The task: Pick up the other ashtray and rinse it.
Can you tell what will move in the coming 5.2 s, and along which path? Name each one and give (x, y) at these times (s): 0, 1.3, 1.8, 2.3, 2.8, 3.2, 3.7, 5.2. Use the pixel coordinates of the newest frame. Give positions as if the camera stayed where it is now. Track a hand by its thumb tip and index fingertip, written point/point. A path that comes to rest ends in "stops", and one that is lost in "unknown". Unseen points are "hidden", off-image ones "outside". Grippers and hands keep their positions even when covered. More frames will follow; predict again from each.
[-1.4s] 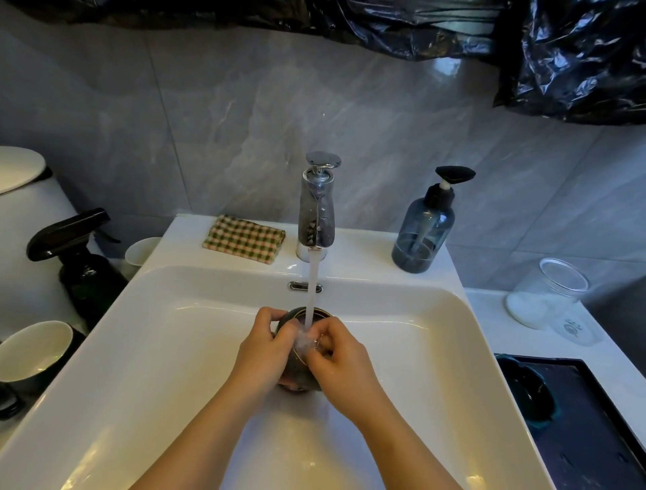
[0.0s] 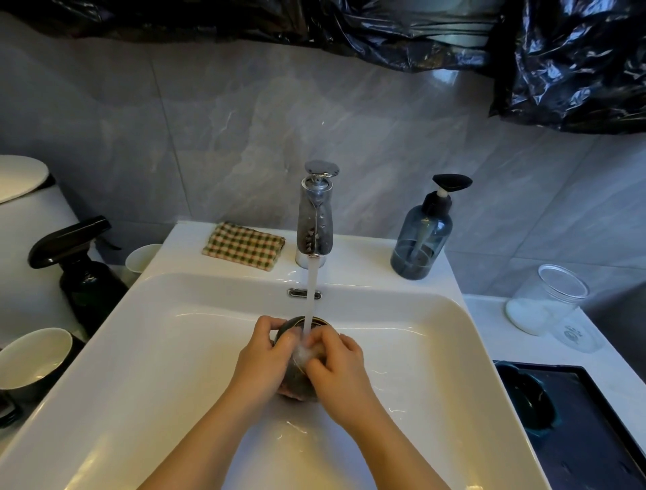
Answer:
round green and brown ceramic ashtray: (301, 357) (316, 373) (304, 371) (297, 339) (310, 352) (299, 347) (306, 360) (307, 336)
gray dotted cloth: (306, 354) (310, 324) (300, 317) (324, 314) (328, 357) (320, 350) (327, 360) (326, 350)
left hand: (294, 325)/(294, 325) (315, 335)/(311, 323) (308, 332)/(298, 325) (295, 307)/(285, 302) (317, 323)/(303, 312) (298, 317)/(287, 311) (313, 331)/(301, 326) (294, 307)/(287, 306)
right hand: (310, 351)/(299, 339) (318, 344)/(297, 310) (301, 320)/(287, 292) (318, 316)/(313, 311) (333, 326)/(340, 316) (320, 327)/(332, 319) (325, 328)/(324, 326) (327, 336)/(319, 331)

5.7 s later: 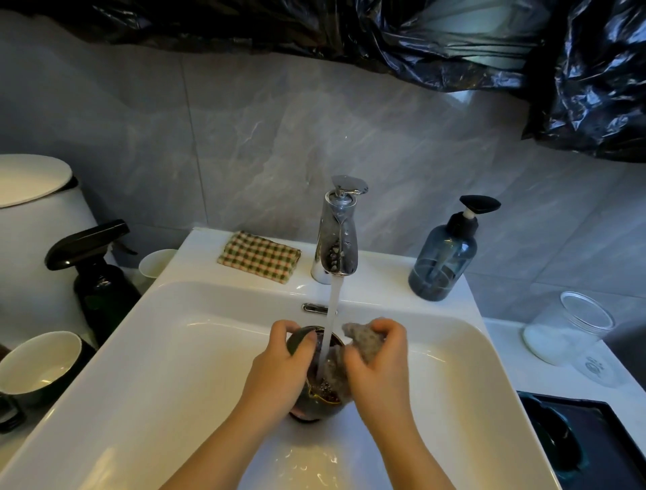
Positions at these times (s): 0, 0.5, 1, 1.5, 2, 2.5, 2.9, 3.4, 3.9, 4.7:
round green and brown ceramic ashtray: (318, 374) (316, 370) (316, 364) (330, 353) (335, 350) (313, 375) (306, 379) (302, 374) (304, 365) (313, 360)
gray dotted cloth: (356, 349) (362, 343) (378, 350) (364, 351) (351, 352) (316, 337) (312, 349) (307, 335) (314, 323) (343, 407)
left hand: (309, 324)/(305, 328) (319, 329)/(313, 331) (312, 328)/(303, 322) (310, 326)/(305, 321) (334, 327)/(333, 342) (304, 311)/(341, 320) (294, 316)/(332, 329) (303, 314)/(332, 327) (297, 312)/(332, 319) (294, 310)/(328, 331)
right hand: (347, 339)/(366, 322) (324, 355)/(310, 338) (390, 322)/(401, 317) (350, 353)/(351, 318) (365, 320)/(359, 313) (318, 341)/(319, 316) (315, 335)/(309, 315) (312, 332)/(289, 310) (314, 331)/(295, 305) (335, 336)/(304, 348)

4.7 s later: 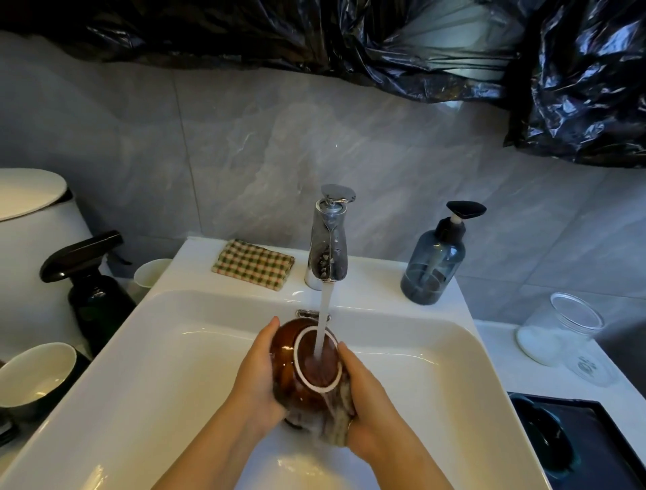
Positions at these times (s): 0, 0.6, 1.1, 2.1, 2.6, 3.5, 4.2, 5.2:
round green and brown ceramic ashtray: (307, 366) (307, 363) (298, 357) (322, 374) (307, 375) (323, 376) (320, 368) (309, 374)
gray dotted cloth: (337, 412) (336, 365) (311, 387) (368, 335) (323, 354) (381, 349) (355, 400) (370, 362)
left hand: (287, 317)/(321, 336) (315, 327)/(309, 334) (291, 319)/(327, 338) (305, 332)/(301, 337) (294, 327)/(298, 343) (311, 353)/(306, 350) (309, 369)/(311, 363) (296, 346)/(297, 341)
right hand: (328, 342)/(298, 354) (316, 337)/(315, 334) (279, 400)/(282, 373) (366, 322)/(369, 314) (314, 372)/(295, 379) (393, 320)/(393, 324) (355, 326)/(348, 329) (358, 346)/(359, 332)

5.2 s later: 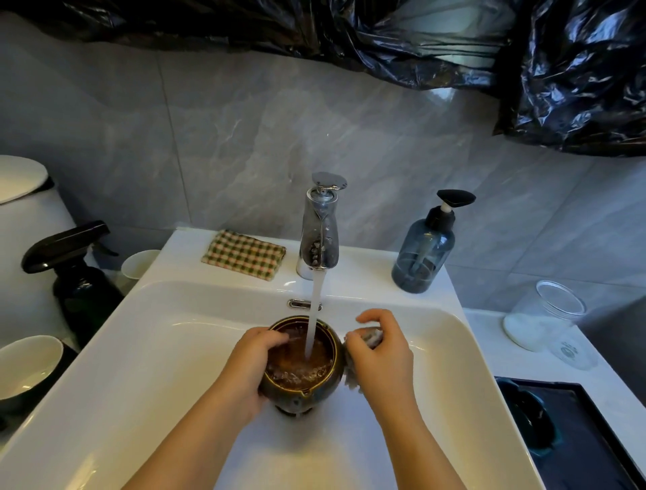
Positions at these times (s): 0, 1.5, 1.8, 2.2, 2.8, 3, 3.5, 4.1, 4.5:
round green and brown ceramic ashtray: (301, 363) (297, 341) (289, 355) (326, 372) (324, 386) (311, 391) (470, 401) (620, 459) (585, 447)
gray dotted cloth: (361, 350) (369, 393) (367, 387) (410, 411) (421, 441) (420, 443) (558, 460) outside outside
left hand: (288, 335)/(289, 330) (283, 331)/(283, 300) (279, 346)/(275, 344) (317, 357)/(314, 361) (326, 353)/(309, 319) (301, 347)/(284, 337) (460, 397)/(448, 388) (620, 453)/(580, 444) (590, 451)/(538, 438)
right hand: (349, 334)/(351, 320) (362, 358)/(370, 347) (368, 354)/(371, 354) (399, 379)/(396, 385) (413, 403)/(434, 432) (411, 406)/(426, 431) (539, 389)/(531, 399) outside outside

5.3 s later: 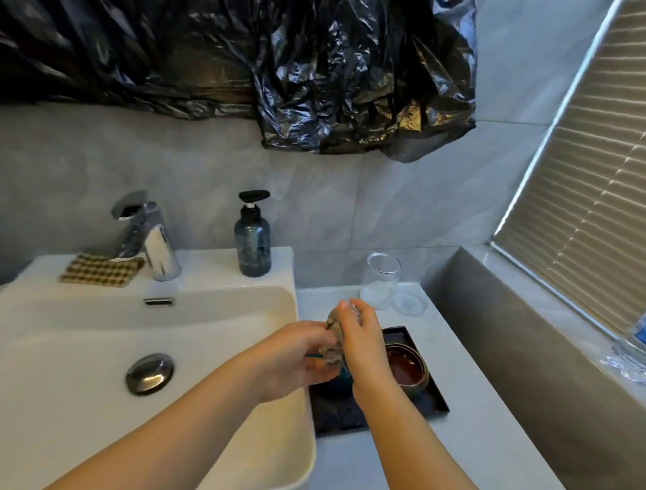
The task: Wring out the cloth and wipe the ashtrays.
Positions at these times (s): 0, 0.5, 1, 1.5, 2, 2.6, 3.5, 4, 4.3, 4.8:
gray dotted cloth: (337, 334) (198, 358) (219, 384) (205, 388) (200, 388) (207, 382) (200, 378) (203, 388) (196, 385) (292, 375)
left hand: (336, 342)/(349, 340) (198, 378)/(210, 365) (206, 384)/(219, 379) (174, 418)/(188, 390) (185, 422)/(187, 408) (184, 412)/(191, 391) (189, 350)/(192, 351) (195, 350)/(198, 366) (206, 348)/(198, 365) (270, 335)/(275, 328)
right hand: (341, 299)/(339, 294) (206, 375)/(199, 324) (228, 385)/(224, 378) (200, 408)/(192, 402) (205, 432)/(196, 378) (209, 399)/(200, 405) (210, 388)/(207, 370) (234, 357)/(223, 366) (193, 369)/(212, 363) (299, 339)/(299, 332)

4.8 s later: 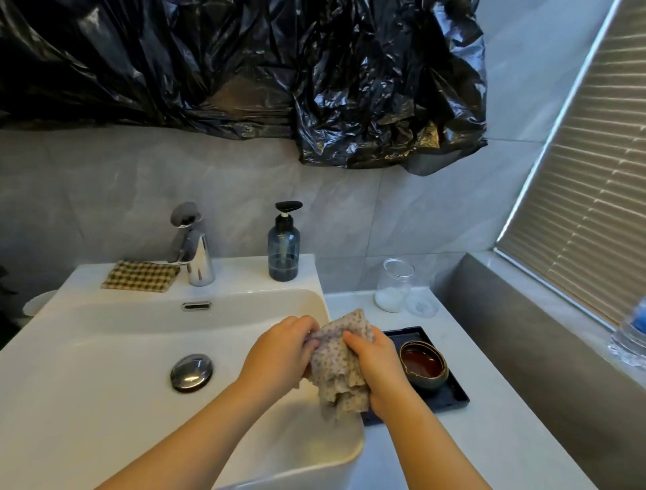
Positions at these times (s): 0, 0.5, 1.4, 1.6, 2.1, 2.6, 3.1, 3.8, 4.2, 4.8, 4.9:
gray dotted cloth: (339, 364) (455, 362) (418, 340) (381, 340) (285, 360) (231, 319) (213, 312) (226, 302) (232, 297) (222, 311) (228, 304)
teal faceted ashtray: (363, 351) (369, 349) (376, 314) (330, 311) (223, 350) (220, 335) (213, 337) (209, 331) (225, 328) (218, 341) (216, 341)
left hand: (319, 327)/(320, 322) (374, 356)/(376, 351) (384, 308)/(382, 307) (326, 297)/(331, 293) (197, 332)/(219, 325) (224, 308)/(232, 302) (227, 315)/(231, 308) (228, 320)/(236, 311) (231, 311)/(244, 309) (226, 322)/(231, 322) (223, 324)/(232, 324)
right hand: (342, 332)/(341, 326) (459, 338)/(456, 341) (421, 315)/(418, 316) (385, 311)/(385, 314) (294, 331)/(287, 334) (235, 299)/(222, 295) (215, 306)/(205, 292) (220, 310)/(211, 290) (229, 300)/(219, 284) (224, 303)/(214, 293) (222, 304)/(211, 291)

